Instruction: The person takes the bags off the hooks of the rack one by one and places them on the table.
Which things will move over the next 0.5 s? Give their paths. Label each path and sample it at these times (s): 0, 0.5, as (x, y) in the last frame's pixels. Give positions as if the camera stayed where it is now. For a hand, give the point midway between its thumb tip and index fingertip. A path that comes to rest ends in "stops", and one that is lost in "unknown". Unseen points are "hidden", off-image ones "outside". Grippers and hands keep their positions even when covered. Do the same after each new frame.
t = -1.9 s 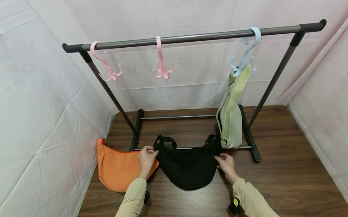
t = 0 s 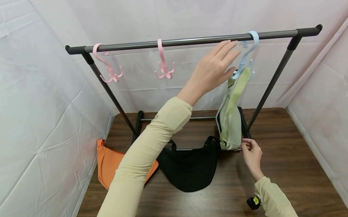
left hand: (230, 62) (246, 46)

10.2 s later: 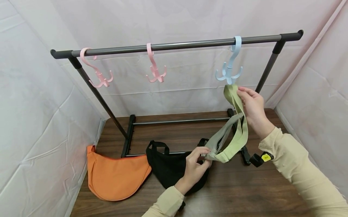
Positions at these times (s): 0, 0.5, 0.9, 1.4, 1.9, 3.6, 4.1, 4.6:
light green shoulder bag: (222, 140) (218, 145) (210, 136) (204, 132) (206, 133) (249, 158) stops
left hand: (204, 154) (198, 150) (189, 143) (183, 140) (179, 138) (206, 149) stops
right hand: (230, 90) (221, 101) (236, 112) (225, 125) (217, 127) unknown

